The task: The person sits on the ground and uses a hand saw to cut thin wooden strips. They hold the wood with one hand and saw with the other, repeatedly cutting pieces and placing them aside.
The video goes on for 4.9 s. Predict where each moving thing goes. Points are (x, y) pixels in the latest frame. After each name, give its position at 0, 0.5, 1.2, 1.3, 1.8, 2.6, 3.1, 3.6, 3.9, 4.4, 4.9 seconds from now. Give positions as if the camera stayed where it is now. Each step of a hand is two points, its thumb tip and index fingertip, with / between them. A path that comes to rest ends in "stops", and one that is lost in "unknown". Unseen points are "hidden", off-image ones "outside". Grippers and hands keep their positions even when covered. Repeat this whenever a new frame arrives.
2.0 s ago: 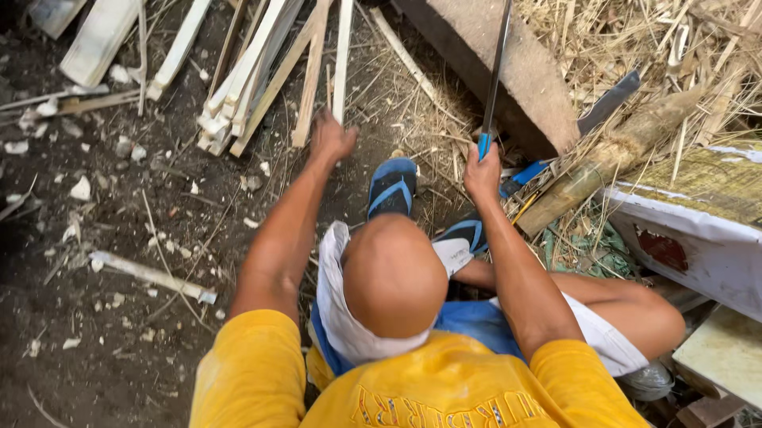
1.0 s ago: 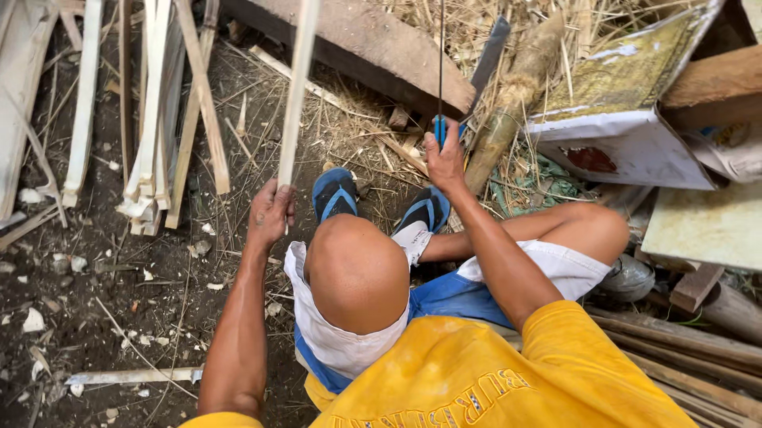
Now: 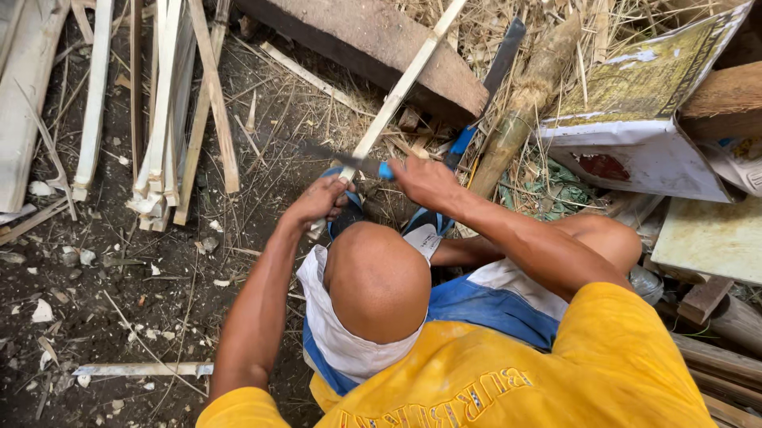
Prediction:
machete with blue handle: (351, 162) (361, 131) (382, 82) (350, 131) (393, 69) (366, 90) (389, 80) (422, 63) (410, 73) (354, 131) (396, 74)
long pale bamboo strip: (399, 93) (376, 98) (362, 122) (361, 118) (364, 123) (329, 140) (310, 169) (312, 174) (313, 171) (303, 193) (301, 207)
left hand: (341, 182)/(348, 192) (324, 184)/(327, 196) (324, 190)/(332, 200) (331, 176)/(336, 186) (315, 194)/(320, 207) (330, 169)/(310, 167) (305, 195)/(289, 193) (302, 248)/(298, 229) (332, 162)/(328, 143) (335, 170)/(316, 171) (305, 203)/(293, 204)
right hand: (399, 178)/(399, 168) (406, 156)/(405, 138) (407, 127)/(425, 118) (384, 157)/(398, 143) (432, 99)/(446, 86) (387, 130)/(403, 123) (410, 116)/(424, 114) (440, 106)/(454, 90) (430, 115)/(438, 85) (386, 151)/(391, 128) (433, 113)/(445, 100)

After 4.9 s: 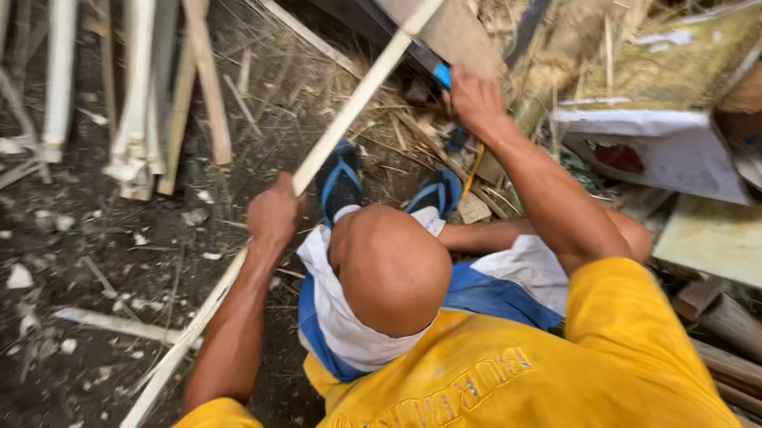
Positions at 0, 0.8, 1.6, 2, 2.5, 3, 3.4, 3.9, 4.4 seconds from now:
machete with blue handle: (407, 43) (421, 55) (450, 46) (450, 49) (447, 25) (434, 43) (330, 137) (462, 50) (424, 75)
long pale bamboo strip: (298, 184) (287, 179) (297, 175) (307, 169) (289, 181) (309, 169) (298, 178) (324, 182) (310, 184)
left hand: (301, 180)/(288, 179) (303, 182)/(285, 170) (332, 168)/(293, 123) (347, 151)/(326, 137) (281, 211)/(259, 201) (324, 170)/(309, 159) (314, 180)/(298, 172) (327, 180)/(333, 191) (308, 183)/(301, 203)
right hand: (444, 90)/(458, 76) (434, 93)/(448, 92) (466, 90)/(487, 80) (461, 94)/(474, 81) (478, 81)/(492, 61) (455, 91)/(474, 77) (453, 108)/(469, 98) (472, 96)/(490, 92) (445, 126)/(452, 115)

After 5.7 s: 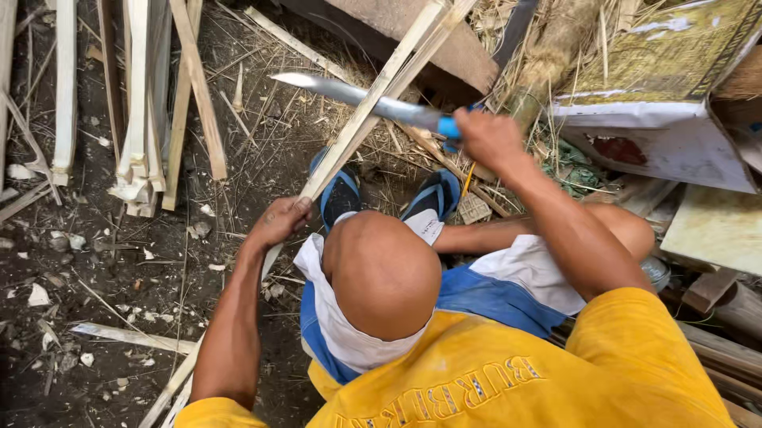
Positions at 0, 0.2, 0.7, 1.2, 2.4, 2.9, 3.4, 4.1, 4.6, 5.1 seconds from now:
machete with blue handle: (375, 103) (528, 35) (448, 41) (431, 42) (432, 74) (414, 55) (421, 64) (401, 73) (421, 56) (420, 50)
long pale bamboo strip: (312, 193) (313, 204) (332, 179) (332, 179) (328, 165) (271, 89) (332, 144) (295, 175) stops
thin split-off bamboo slat: (375, 93) (383, 98) (327, 129) (351, 70) hidden hidden hidden hidden hidden hidden
left hand: (305, 201)/(303, 220) (304, 205)/(310, 219) (349, 81)/(310, 43) (354, 77)/(351, 84) (353, 131)/(346, 107) (265, 105)/(283, 117) (336, 149)/(330, 141) (310, 165)/(303, 170) (299, 160)/(298, 171) (297, 172)/(296, 165)
right hand: (466, 129)/(471, 123) (515, 79)/(520, 86) (439, 112)/(444, 112) (437, 116)/(447, 93) (439, 143)/(449, 140) (413, 122)/(410, 122) (449, 121)/(464, 124) (434, 109)/(462, 104) (449, 104)/(473, 102) (447, 106)/(473, 105)

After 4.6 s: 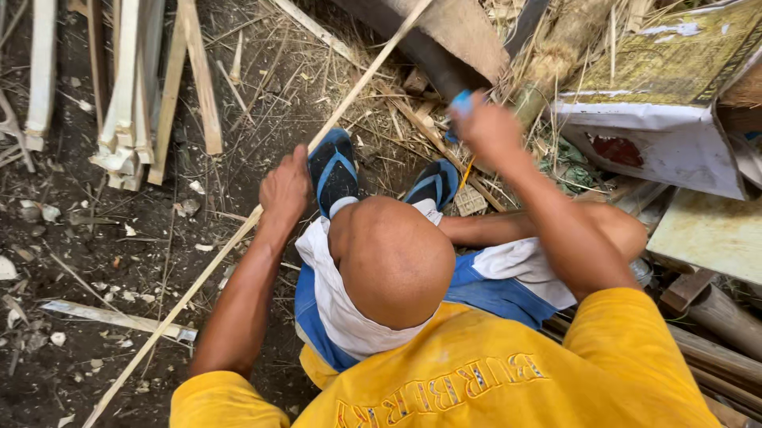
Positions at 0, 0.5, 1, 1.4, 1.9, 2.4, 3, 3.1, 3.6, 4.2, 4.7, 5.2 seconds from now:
machete with blue handle: (431, 59) (431, 54) (465, 61) (349, 126) (462, 49) (469, 52) (395, 64) (354, 135) (420, 59) (420, 47) (390, 64) (419, 75)
long pale bamboo strip: (292, 169) (295, 165) (298, 182) (313, 168) (303, 173) (293, 176) (286, 161) (289, 172) (275, 176) (254, 186) (219, 168) (256, 77)
left hand: (299, 154)/(298, 166) (296, 167)/(296, 160) (315, 175)/(300, 168) (323, 155)/(323, 166) (312, 168)/(310, 173) (304, 169)/(296, 168) (302, 157)/(295, 161) (303, 155)/(294, 160) (280, 181)/(272, 184) (303, 125)/(326, 119) (270, 133)/(266, 111) (276, 113)/(267, 114)
right hand: (455, 111)/(479, 110) (453, 112)/(479, 114) (483, 103)/(502, 103) (409, 160)/(429, 146) (464, 96)/(486, 97) (483, 92)/(481, 94) (428, 126)/(453, 118) (423, 157)/(442, 141) (458, 111)/(477, 97) (431, 94)/(452, 94) (414, 119)/(432, 123) (424, 134)/(440, 132)

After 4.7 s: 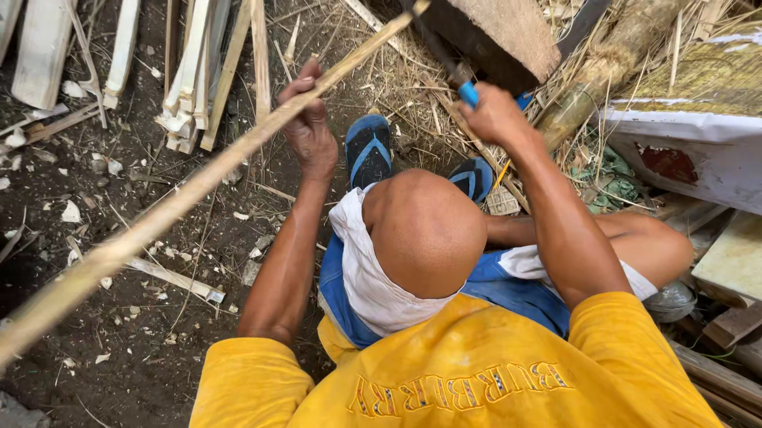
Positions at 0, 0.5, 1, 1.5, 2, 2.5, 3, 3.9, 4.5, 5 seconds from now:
machete with blue handle: (438, 50) (464, 65) (514, 60) (358, 133) (473, 29) (535, 13) (385, 130) (375, 132) (584, 22) (469, 52)
long pale bamboo strip: (268, 128) (310, 47) (402, 62) (384, 86) (367, 103) (358, 129) (370, 116) (375, 107) (357, 130) (371, 125)
left hand: (317, 102)/(316, 81) (324, 85)/(314, 86) (387, 101)/(375, 101) (352, 140)/(354, 153) (321, 173)/(322, 178) (288, 208)/(288, 197) (332, 150)/(327, 155) (348, 142)/(333, 144) (312, 181)/(306, 187) (356, 146)/(353, 154)
right hand: (455, 107)/(472, 113) (462, 124)/(478, 124) (486, 111)/(490, 119) (428, 156)/(448, 143) (491, 64)/(520, 67) (527, 50)/(548, 58) (452, 166)/(470, 145) (439, 170)/(461, 156) (559, 56)/(581, 64) (479, 105)/(501, 108)

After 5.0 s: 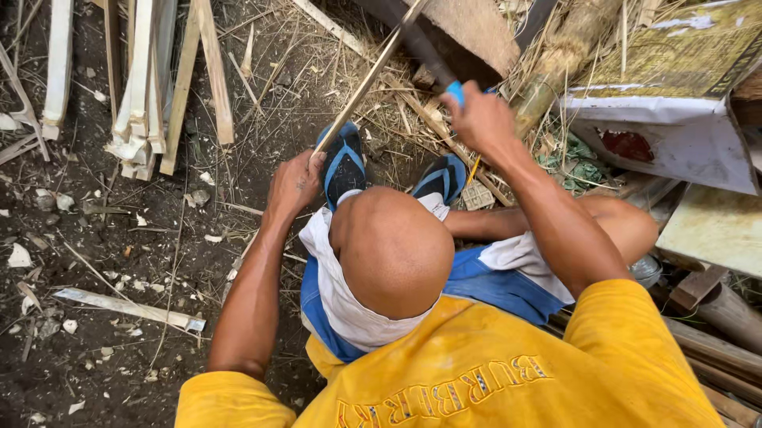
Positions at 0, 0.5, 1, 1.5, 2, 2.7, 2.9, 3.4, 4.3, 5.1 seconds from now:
machete with blue handle: (426, 50) (428, 48) (404, 98) (421, 51) (521, 17) (393, 94) (417, 78) (430, 55) (534, 20) (505, 30)
long pale bamboo strip: (333, 131) (335, 126) (319, 136) (354, 99) (295, 166) (295, 173) (288, 171) (283, 181) (287, 179) (264, 194)
left hand: (320, 154)/(318, 162) (319, 154)/(311, 154) (311, 149)/(312, 161) (355, 104)/(352, 108) (285, 183)/(284, 180) (309, 162)/(301, 173) (298, 166)/(293, 175) (293, 164)/(290, 165) (267, 206)/(258, 202) (276, 187)/(271, 187)
right hand: (441, 104)/(462, 104) (450, 89)/(473, 95) (441, 121)/(456, 98) (446, 107)/(464, 95) (502, 50)/(519, 59) (423, 130)/(444, 115) (437, 118)/(460, 105) (437, 106)/(458, 104) (525, 46)/(545, 56) (505, 63)/(530, 63)

